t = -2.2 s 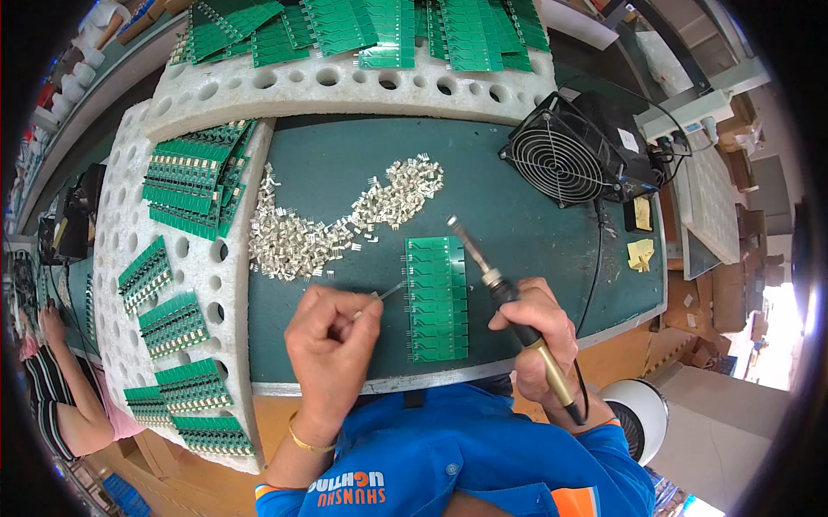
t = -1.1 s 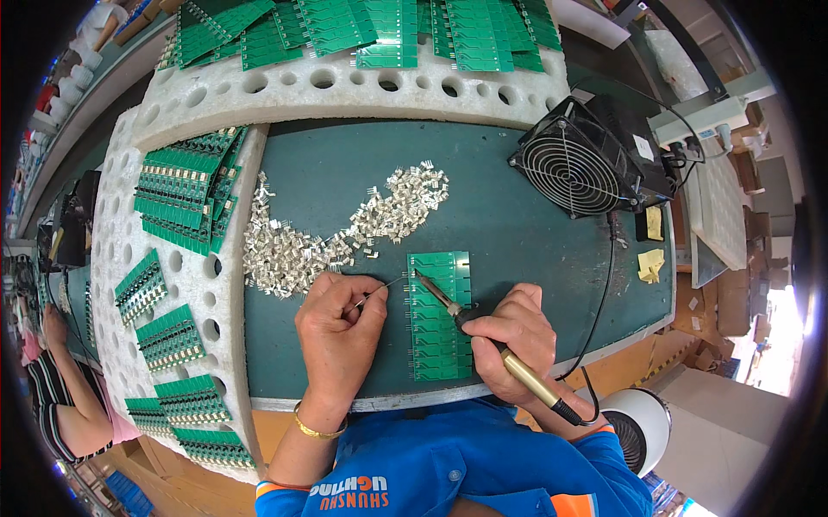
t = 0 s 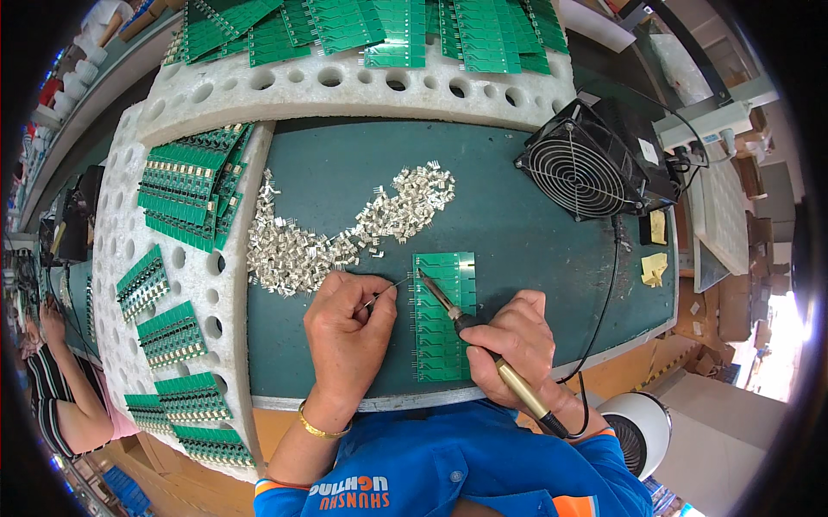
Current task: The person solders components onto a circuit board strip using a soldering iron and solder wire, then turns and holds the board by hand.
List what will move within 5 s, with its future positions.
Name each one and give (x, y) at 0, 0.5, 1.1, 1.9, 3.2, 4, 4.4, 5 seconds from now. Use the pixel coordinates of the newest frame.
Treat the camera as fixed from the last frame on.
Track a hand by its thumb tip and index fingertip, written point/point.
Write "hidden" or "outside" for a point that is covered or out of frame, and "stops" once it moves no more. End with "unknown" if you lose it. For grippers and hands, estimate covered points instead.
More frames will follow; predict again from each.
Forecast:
gold-handled soldering iron: (486, 348) (479, 355) (473, 361) (466, 367) (478, 366) (476, 366) (475, 370) (474, 374)
thin solder wire: (389, 287) (390, 290) (392, 291) (394, 292) (396, 296) (402, 299) stops
left hand: (389, 293)/(387, 290) (388, 294)/(387, 290) (390, 295)/(389, 292) (392, 297)/(390, 292) (392, 301)/(390, 302) (401, 300)/(399, 301) stops
right hand: (467, 342)/(468, 334) (456, 358)/(462, 343) (444, 374)/(456, 351) (438, 379)/(449, 357) (459, 367)/(464, 352) (457, 370)/(461, 356) (455, 375)/(461, 359) (453, 381)/(459, 362)

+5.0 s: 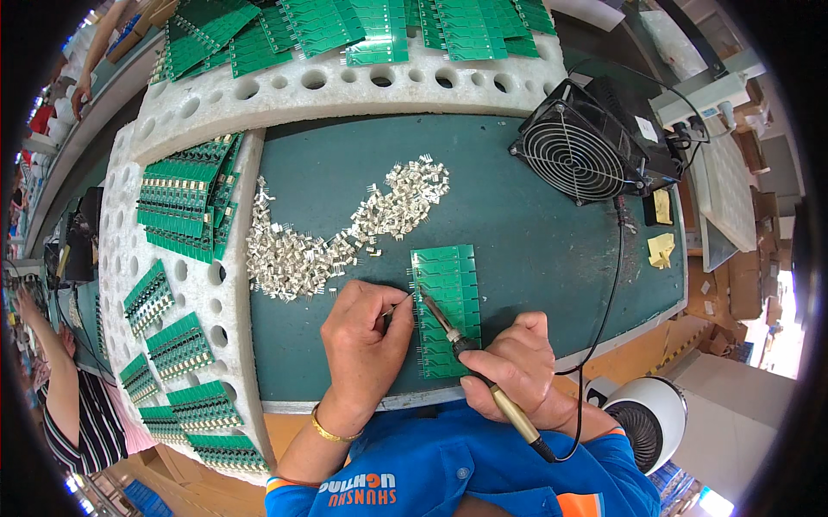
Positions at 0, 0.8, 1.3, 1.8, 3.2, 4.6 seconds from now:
thin solder wire: (406, 299) (399, 306) (402, 306) (405, 307) (409, 310) (406, 320)
left hand: (405, 300)/(402, 301) (394, 310)/(390, 310) (400, 311)/(399, 315) (402, 310)/(399, 315) (404, 315)/(404, 318) (403, 323)/(401, 326)

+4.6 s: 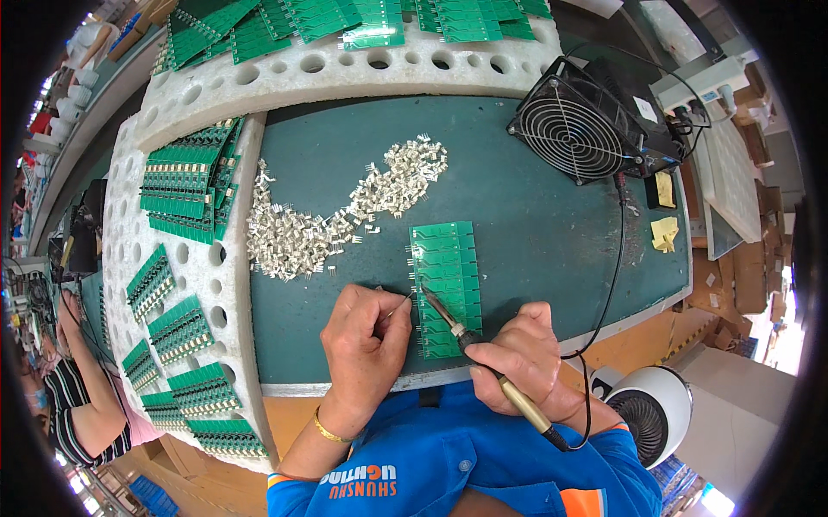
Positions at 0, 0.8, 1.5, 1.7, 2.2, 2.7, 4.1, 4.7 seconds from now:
left hand: (403, 303)/(400, 305) (406, 305)/(403, 308) (406, 304)/(405, 308) (405, 305)/(404, 307) (407, 307)/(406, 308) (407, 307)/(406, 308) (402, 316)/(395, 320) (403, 317)/(397, 322)

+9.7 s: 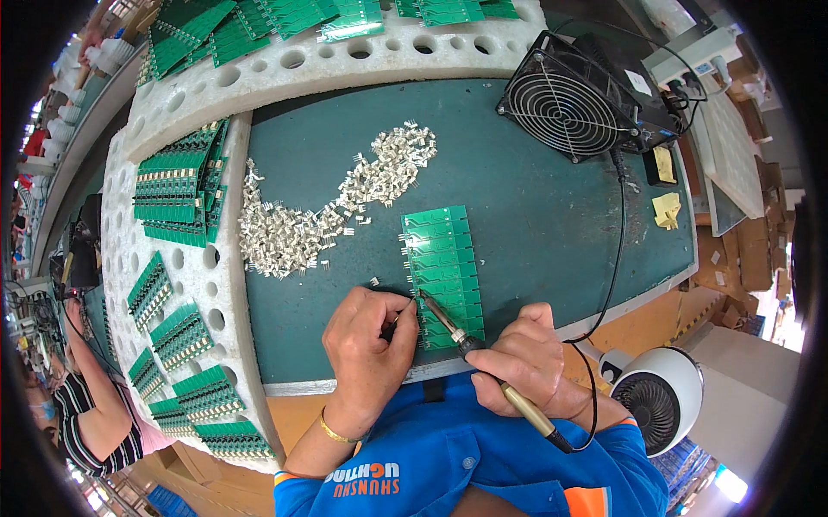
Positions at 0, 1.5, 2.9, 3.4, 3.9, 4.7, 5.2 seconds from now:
gold-handled soldering iron: (488, 367) (509, 375) (499, 380) (501, 376) (502, 374) (499, 379) (492, 387)
right hand: (471, 371)/(471, 356) (490, 376)/(493, 365) (481, 380)/(482, 369) (483, 375)/(483, 367) (487, 373)/(485, 367) (483, 380)/(484, 370) (474, 392)/(478, 378)

